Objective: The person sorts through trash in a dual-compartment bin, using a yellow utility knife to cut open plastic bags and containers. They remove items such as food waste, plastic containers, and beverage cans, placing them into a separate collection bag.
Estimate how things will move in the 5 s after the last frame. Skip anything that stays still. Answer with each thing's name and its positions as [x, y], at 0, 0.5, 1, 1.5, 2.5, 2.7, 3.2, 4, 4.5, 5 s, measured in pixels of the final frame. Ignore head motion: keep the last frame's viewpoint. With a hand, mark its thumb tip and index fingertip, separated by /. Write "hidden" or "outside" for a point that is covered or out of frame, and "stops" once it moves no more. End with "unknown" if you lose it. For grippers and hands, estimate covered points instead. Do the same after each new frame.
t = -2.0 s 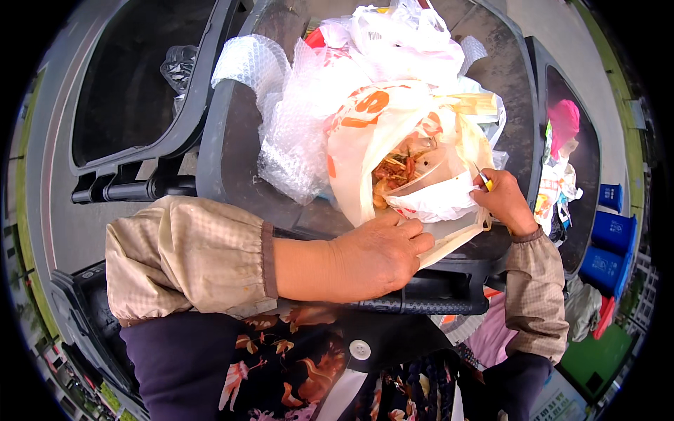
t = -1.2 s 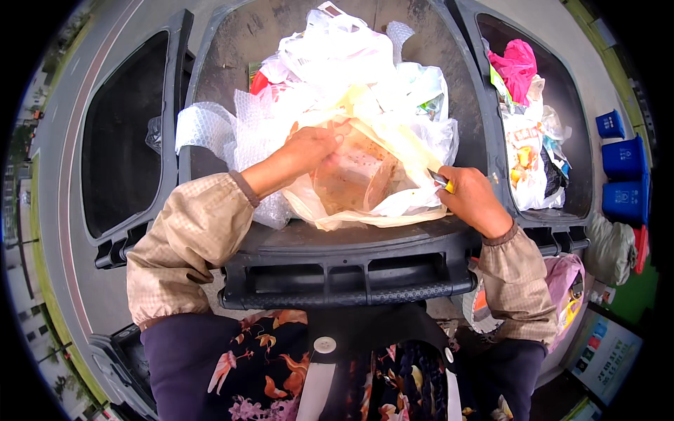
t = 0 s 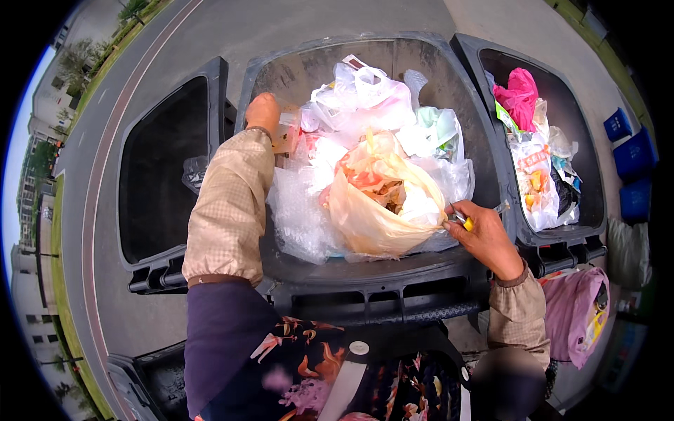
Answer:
yellow utility knife: [464, 221] [491, 245] [516, 265] [558, 291] [514, 341] [509, 315] [489, 375] [530, 287] [522, 352] [609, 252]
clear round food container: [284, 134] [280, 143] [270, 179] [596, 241] [531, 310] hidden hidden hidden [563, 334] hidden
red plastic lid: [294, 133] [294, 133] [294, 133] [294, 133] [294, 133] [294, 133] [329, 128] [448, 125] [538, 307] [619, 208]
left hand: [268, 92]/[264, 98] [262, 105]/[257, 109] [249, 134]/[244, 143] [561, 263]/[572, 263] [458, 262]/[460, 254] [286, 132]/[284, 133] [297, 127]/[295, 126] [426, 159]/[430, 153] [528, 272]/[551, 274] [499, 283]/[515, 281]
right hand: [449, 225]/[452, 213] [476, 248]/[480, 234] [501, 267]/[501, 255] [584, 262]/[569, 254] [533, 323]/[527, 323] [523, 296]/[520, 295] [508, 346]/[503, 346] [543, 254]/[534, 239] [539, 335]/[540, 334] [605, 249]/[613, 246]

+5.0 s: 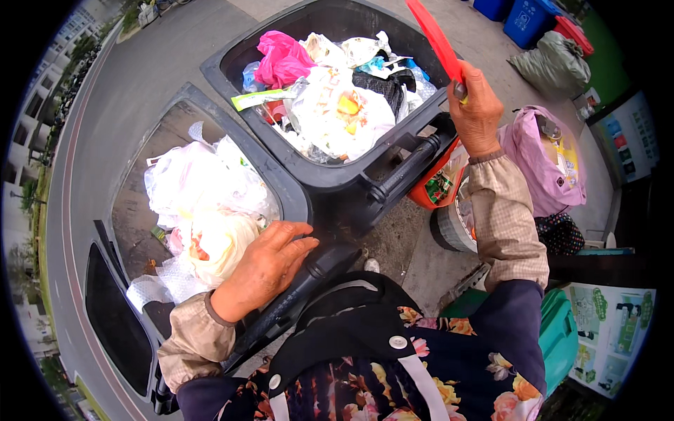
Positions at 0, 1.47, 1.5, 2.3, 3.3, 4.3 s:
yellow utility knife: [461, 93] [370, 187] [339, 193] [244, 231] [257, 222] [260, 196]
beige plastic bag with orange print: [219, 244] [219, 244] [213, 250] [209, 237] [116, 255] hidden
red plastic lid: [435, 40] hidden hidden hidden hidden [482, 217]
strip of bubble wrap: [147, 292] [147, 292] [147, 292] [147, 292] [118, 297] hidden
left hand: [302, 255]/[314, 243] [235, 251]/[235, 234] [227, 254]/[225, 241] [205, 252]/[204, 243] [35, 287]/[34, 277] [171, 182]/[146, 169]
right hand: [455, 95]/[459, 82] [345, 145]/[342, 129] [319, 154]/[315, 137] [214, 208]/[212, 201] [225, 201]/[224, 196] [246, 196]/[244, 191]

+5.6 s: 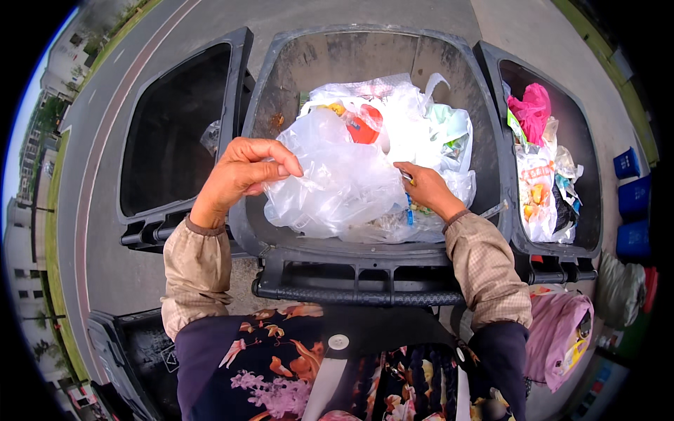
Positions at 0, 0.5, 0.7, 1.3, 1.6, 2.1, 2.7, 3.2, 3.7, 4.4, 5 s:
yellow utility knife: [406, 176] [353, 161] [383, 169] [482, 204] [434, 202] [447, 182] [416, 184] [407, 192] [411, 199] [410, 200] [418, 190]
crumpled translucent plastic bag: [326, 174] [161, 108] [209, 169] stops
white takeout plastic bag: [384, 121] [362, 112] [367, 112] [409, 195] [392, 168] [417, 158] [390, 161] [387, 165] [392, 164] [391, 162] [372, 175]
orange-red round lid: [363, 124] [363, 124] [363, 124] [363, 124] [363, 124] [363, 124] [363, 124] [363, 124] [386, 137] [376, 129] [331, 122]
left hand: [285, 169]/[294, 169] [178, 135]/[161, 122] [274, 141]/[278, 108] [361, 226]/[366, 223] [381, 216]/[385, 215] [402, 180]/[408, 178] [381, 163]/[377, 152] [368, 164]/[367, 156] [360, 161]/[366, 153] [356, 146]/[362, 142] [326, 129]/[323, 128]
right hand: [409, 182]/[399, 165] [371, 161]/[353, 143] [378, 154]/[372, 150] [469, 207]/[471, 195] [412, 174]/[408, 170] [428, 159]/[427, 162] [406, 159]/[406, 149] [391, 168]/[394, 143] [389, 173]/[401, 148] [389, 173]/[399, 150] [398, 179]/[399, 171]

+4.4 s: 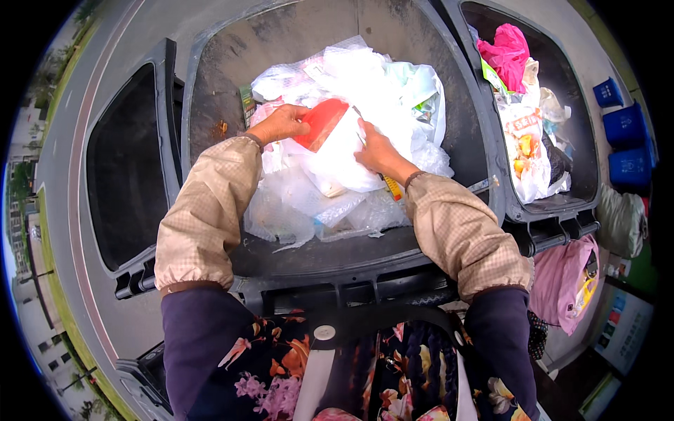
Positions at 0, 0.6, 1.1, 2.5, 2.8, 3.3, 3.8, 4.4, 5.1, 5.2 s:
yellow utility knife: [385, 179] [391, 168] [396, 158] [435, 124] [427, 122] [425, 145] [439, 164] [455, 186] [456, 194] [456, 194]
white takeout plastic bag: [353, 147] [349, 165] [343, 130] [316, 116] stops
orange-red round lid: [321, 124] [259, 137] [193, 167] [236, 196] [202, 211] [244, 146] [355, 199] [420, 209] [398, 194] [403, 191]
white plastic noodle tub: hidden [315, 153] [334, 146] [399, 66] [407, 72] [378, 104] [376, 218] [419, 212] stops
left hand: [312, 133]/[319, 126] [273, 124]/[271, 123] [221, 147]/[223, 140] [266, 184]/[274, 156] [219, 161]/[211, 145] [247, 118]/[239, 108] [325, 162]/[346, 138] [367, 194]/[394, 169] [386, 174]/[386, 155] [390, 171]/[389, 155]
right hand: [355, 155]/[362, 125] [366, 162]/[365, 153] [379, 114]/[381, 125] [445, 90]/[437, 94] [452, 95]/[443, 99] [432, 89]/[425, 99] [405, 156]/[407, 146] [427, 135]/[437, 146] [428, 142]/[436, 148] [434, 138]/[435, 150]

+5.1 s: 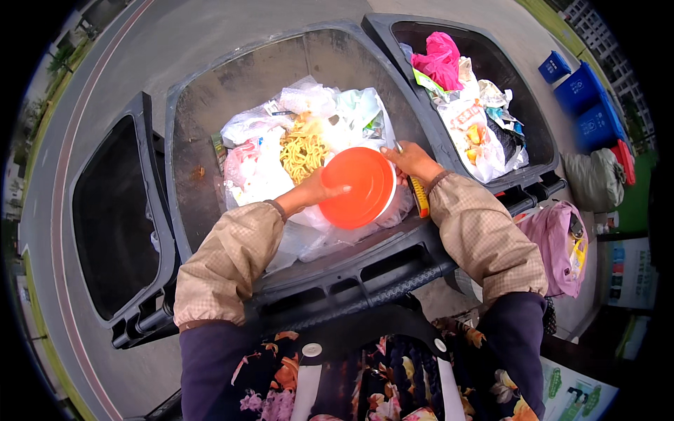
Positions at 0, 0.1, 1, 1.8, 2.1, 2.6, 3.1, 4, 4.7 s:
yellow utility knife: [417, 192] [417, 191] [404, 178] [458, 192] [546, 266] [510, 321] [458, 317] [498, 217] [491, 213]
white takeout plastic bag: [276, 163] [276, 163] [276, 163] [276, 163] [276, 163] [276, 163] [276, 163] [295, 152] [311, 142]
orange-red round lid: [357, 187] [360, 184] [381, 190] [426, 178] [546, 222] [565, 315] [570, 292] hidden hidden
white plastic noodle tub: [379, 202] [379, 205] [384, 217] [429, 120] [548, 210] [557, 318] [563, 293] hidden hidden
left hand: [351, 188]/[348, 174] [353, 184]/[351, 173] [340, 163]/[335, 160] [352, 160]/[341, 139] [540, 189]/[535, 163] [540, 272]/[534, 261] [510, 309]/[511, 299] [277, 132]/[270, 116] [327, 147]/[330, 133]
right hand: [381, 152]/[390, 157] [386, 147]/[390, 158] [381, 155]/[390, 148] [436, 159]/[434, 147] [560, 247]/[547, 239] [527, 309]/[521, 309] [468, 307]/[468, 308] [502, 187]/[496, 186] [489, 177]/[479, 182]

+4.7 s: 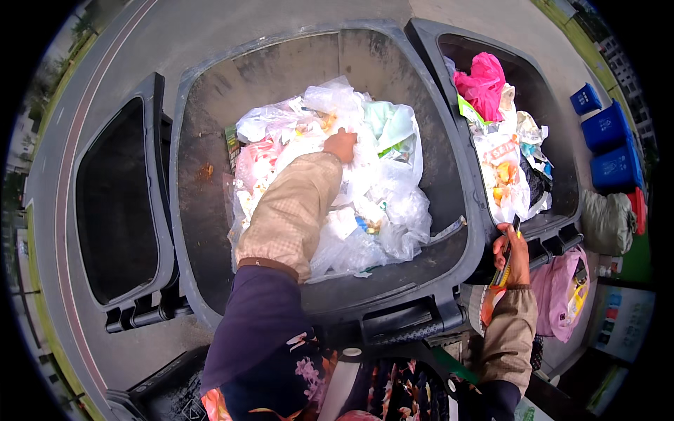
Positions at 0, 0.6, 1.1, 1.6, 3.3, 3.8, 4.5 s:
yellow utility knife: [505, 263] [502, 260] [502, 258] [503, 262] [385, 214] [414, 214] [552, 245]
white takeout plastic bag: [332, 147] [285, 133] [133, 116] hidden hidden hidden hidden
pale plastic bag with green contents: [392, 135] [360, 83] [173, 67] [143, 243] [143, 243] [143, 243] hidden
small white food bowl: hidden hidden hidden hidden [343, 196] [371, 181] [546, 219]
thin clear food bag: hidden hidden hidden hidden [334, 208] [334, 139] [304, 205]
left hand: [349, 157]/[354, 142] [271, 114]/[269, 110] [69, 95]/[70, 85] [103, 243]/[98, 238] [329, 177]/[315, 176] [348, 199]/[341, 182] [279, 206]/[271, 191]
right hand: [512, 226]/[501, 228] [509, 221]/[498, 224] [510, 216]/[499, 219] [511, 219]/[501, 223] [382, 220]/[382, 200] [395, 181]/[398, 185] [555, 228]/[545, 220]

